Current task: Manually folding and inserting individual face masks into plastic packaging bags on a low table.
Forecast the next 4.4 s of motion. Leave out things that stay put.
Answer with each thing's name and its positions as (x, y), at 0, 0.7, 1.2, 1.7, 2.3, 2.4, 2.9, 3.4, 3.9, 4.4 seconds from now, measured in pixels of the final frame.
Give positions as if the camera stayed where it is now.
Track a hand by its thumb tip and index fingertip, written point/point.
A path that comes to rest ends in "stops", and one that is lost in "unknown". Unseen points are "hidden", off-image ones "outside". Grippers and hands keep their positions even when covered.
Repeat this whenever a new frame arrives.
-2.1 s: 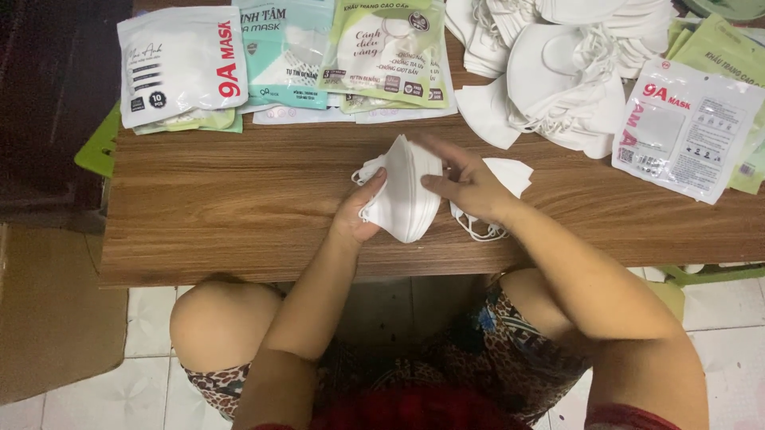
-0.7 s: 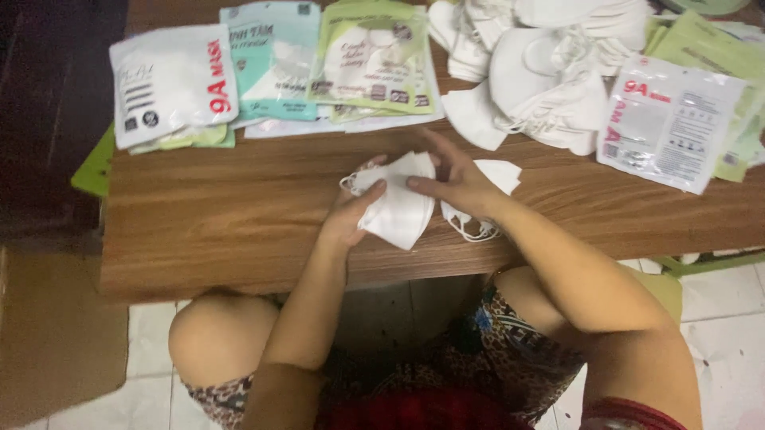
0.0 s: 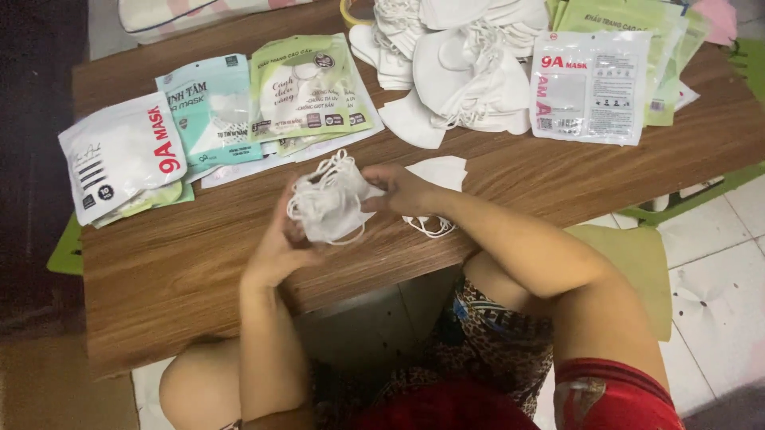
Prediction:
stack of white folded masks: (331, 203) (323, 199) (236, 173) (157, 188) (92, 194) (104, 190) (337, 224) (381, 175) (332, 230) (349, 242)
white 9A mask bag: (589, 87) (589, 87) (587, 89) (598, 94) (322, 254) (289, 258) (286, 255) (290, 257) (281, 257) (270, 247)
left hand: (341, 262)/(302, 167) (324, 219)/(314, 201) (262, 196)/(266, 190) (188, 211)/(185, 202) (133, 209)/(130, 202) (144, 208)/(141, 203) (325, 244)/(317, 207) (348, 252)/(318, 223) (340, 243)/(321, 223) (310, 237)/(307, 228)
right hand: (361, 213)/(351, 194) (406, 171)/(397, 163) (519, 133)/(543, 112) (556, 113)/(560, 108) (280, 216)/(279, 214) (249, 223)/(257, 219) (341, 206)/(333, 201) (387, 169)/(381, 143) (343, 225)/(329, 194) (348, 237)/(345, 220)

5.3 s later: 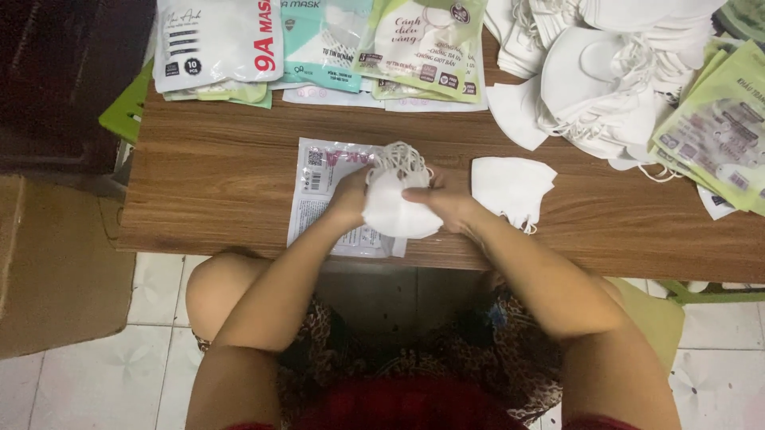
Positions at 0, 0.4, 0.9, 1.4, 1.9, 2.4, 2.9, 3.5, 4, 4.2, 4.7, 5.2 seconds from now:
stack of white folded masks: (399, 199) (393, 200) (397, 188) (377, 183) hidden hidden hidden hidden hidden hidden hidden hidden
white 9A mask bag: (344, 198) (341, 194) (360, 187) (374, 202) (399, 189) (404, 203) (369, 154) (400, 104) (327, 20) stops
white folded face mask: (512, 185) (512, 185) (512, 185) (512, 185) (512, 185) (512, 185) (512, 185) (512, 185) (512, 185) (512, 185) (496, 191) (477, 201)
left hand: (383, 189)/(382, 174) (364, 182)/(366, 166) (377, 195)/(383, 155) (418, 214)/(422, 174) (354, 164)/(354, 149) (380, 208)/(380, 179) (353, 164)/(338, 144) (355, 170)/(357, 113) (296, 136)/(260, 89) (301, 138)/(269, 91) (378, 177)/(378, 141) (404, 186)/(402, 160)
right hand: (404, 196)/(407, 176) (400, 191)/(407, 172) (406, 181)/(413, 166) (391, 197)/(394, 181) (420, 187)/(419, 166) (413, 200)/(412, 170) (458, 141)/(460, 133) (426, 118)/(432, 93) (371, 17)/outside (436, 16)/(447, 8) (491, 191)/(503, 161) (458, 195)/(467, 171)

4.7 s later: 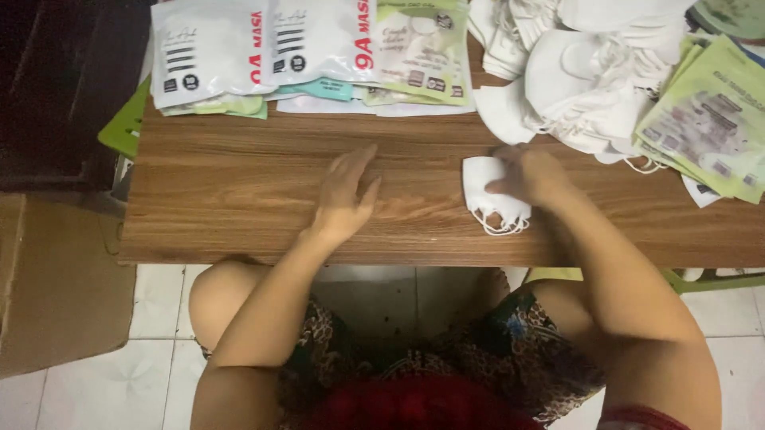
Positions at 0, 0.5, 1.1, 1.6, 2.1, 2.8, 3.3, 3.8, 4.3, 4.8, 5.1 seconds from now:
white folded face mask: (491, 189) (470, 199) (396, 182) (398, 188) (395, 190) (394, 187) hidden hidden hidden hidden hidden
white folded face mask: hidden hidden (479, 197) (476, 203) (481, 202) (429, 202) (417, 199) (389, 181) (395, 185) hidden hidden
white folded face mask: hidden hidden hidden hidden hidden (503, 174) (503, 174) (473, 188) (465, 199) (424, 204) (421, 201)
left hand: (377, 182)/(375, 147) (403, 189)/(399, 164) (367, 166)/(373, 159) (367, 163)/(373, 155) (364, 164)/(371, 160) (388, 171)/(396, 169) (392, 178)/(399, 173) (355, 158)/(365, 155) (369, 163)/(376, 161) (386, 172)/(396, 172) (393, 182)/(393, 174)
right hand: (486, 190)/(496, 161) (454, 196)/(462, 172) (464, 165)/(467, 156) (464, 187)/(469, 175) (473, 185)/(472, 172) (425, 187)/(435, 181) (422, 188)/(424, 177) (465, 179)/(470, 152) (458, 173)/(453, 166) (421, 183)/(423, 178) (424, 185)/(422, 176)

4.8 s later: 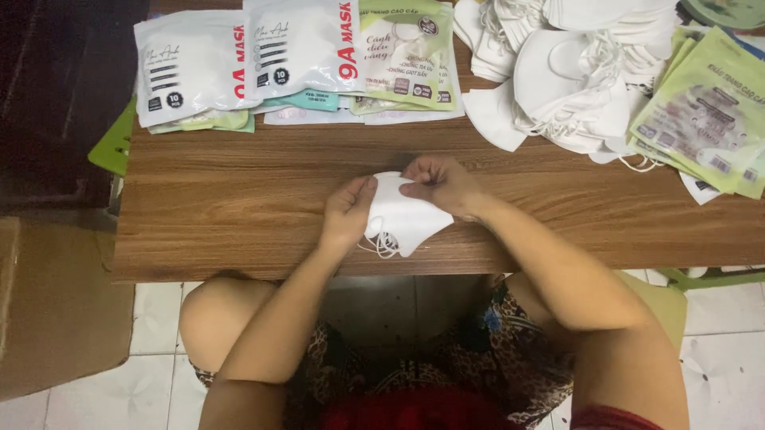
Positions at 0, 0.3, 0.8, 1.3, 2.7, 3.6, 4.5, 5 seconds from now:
white folded face mask: (405, 213) (402, 210) (380, 187) (381, 187) (391, 205) hidden hidden hidden
small bunch of white masks: (562, 75) (562, 75) (568, 70) (582, 64) (500, 179) (491, 176) stops
white folded face mask: hidden hidden hidden hidden (499, 174) (417, 215) (404, 213) (397, 200)
left hand: (369, 181)/(380, 180) (377, 191)/(377, 183) (353, 179)/(354, 165) (353, 177)/(356, 165) (368, 182)/(371, 176) (380, 189)/(387, 184) (391, 199)/(390, 174) (368, 188)/(371, 159)
right hand: (404, 191)/(407, 185) (407, 193)/(406, 183) (536, 99)/(541, 64) (597, 72)/(596, 39) (507, 165)/(503, 143) (405, 195)/(411, 189) (397, 199)/(402, 189) (469, 151)/(470, 143)

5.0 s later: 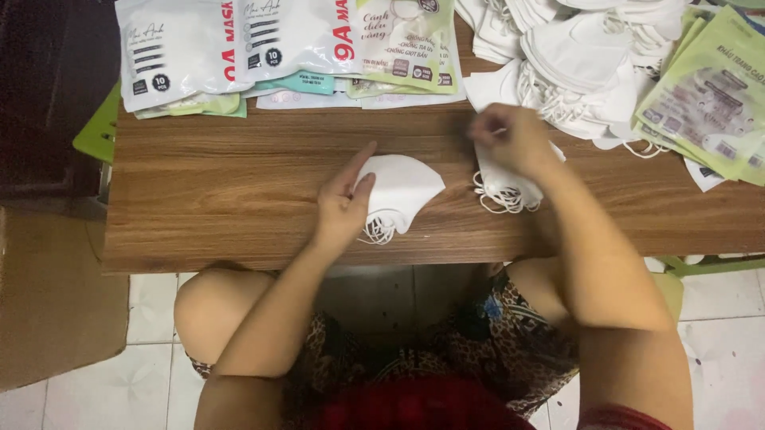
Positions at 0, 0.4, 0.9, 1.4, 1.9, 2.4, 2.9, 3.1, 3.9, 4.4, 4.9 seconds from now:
white folded face mask: (508, 174) (503, 163) (479, 173) (411, 207) (395, 191) (392, 192) (375, 194) hidden hidden hidden hidden
white folded face mask: hidden hidden hidden (518, 160) (500, 161) (502, 162) (431, 200) (416, 206) (385, 182) (391, 186) (384, 186)
white folded face mask: hidden hidden hidden hidden hidden hidden (512, 160) (512, 160) (512, 160) (501, 162) (446, 197)
left hand: (370, 176)/(373, 147) (374, 182)/(388, 172) (382, 182)/(383, 170) (384, 180)/(388, 179) (367, 167)/(370, 166) (366, 167)/(370, 167) (372, 170)/(378, 170) (379, 174)/(387, 175) (361, 170)/(362, 163) stops
right hand: (474, 136)/(475, 128) (506, 156)/(507, 133) (486, 150)/(488, 138) (406, 184)/(411, 178) (504, 158)/(504, 131) (509, 154)/(505, 133) (429, 176)/(428, 169) (415, 181)/(418, 176) (502, 158)/(500, 130) (503, 156)/(504, 137) (448, 173)/(445, 166)

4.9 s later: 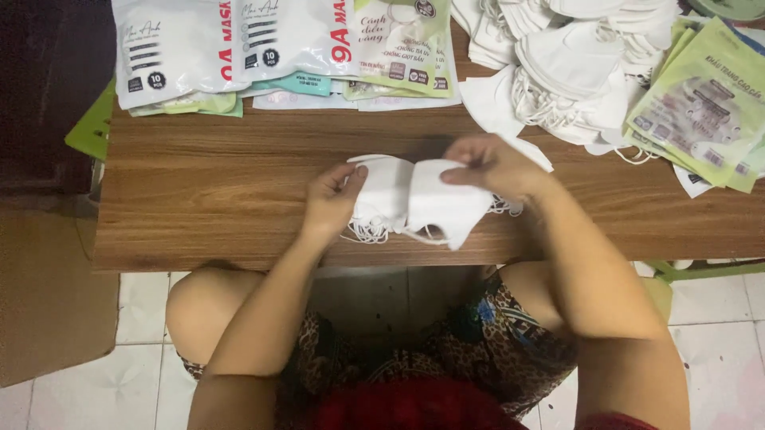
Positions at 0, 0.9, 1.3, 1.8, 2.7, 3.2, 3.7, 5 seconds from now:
white folded face mask: (447, 201) (387, 180) (392, 182) (393, 185) hidden hidden hidden hidden
white folded face mask: hidden (493, 165) (494, 166) (470, 179) (410, 209) (391, 183) (390, 186) hidden
white folded face mask: hidden hidden hidden hidden (504, 162) (504, 162) (502, 168) (409, 209)
left hand: (359, 170)/(362, 169) (353, 165)/(352, 158) (348, 165)/(348, 159) (354, 170)/(352, 165) (390, 188)/(383, 176) (352, 164)/(351, 156) (358, 168)/(356, 161) (370, 176)/(375, 171)
right hand: (445, 176)/(441, 169) (481, 153)/(481, 134) (493, 170)/(499, 140) (471, 170)/(469, 158) (405, 192)/(406, 186) (498, 165)/(498, 142) (498, 165)/(499, 134) (401, 190)/(410, 185)

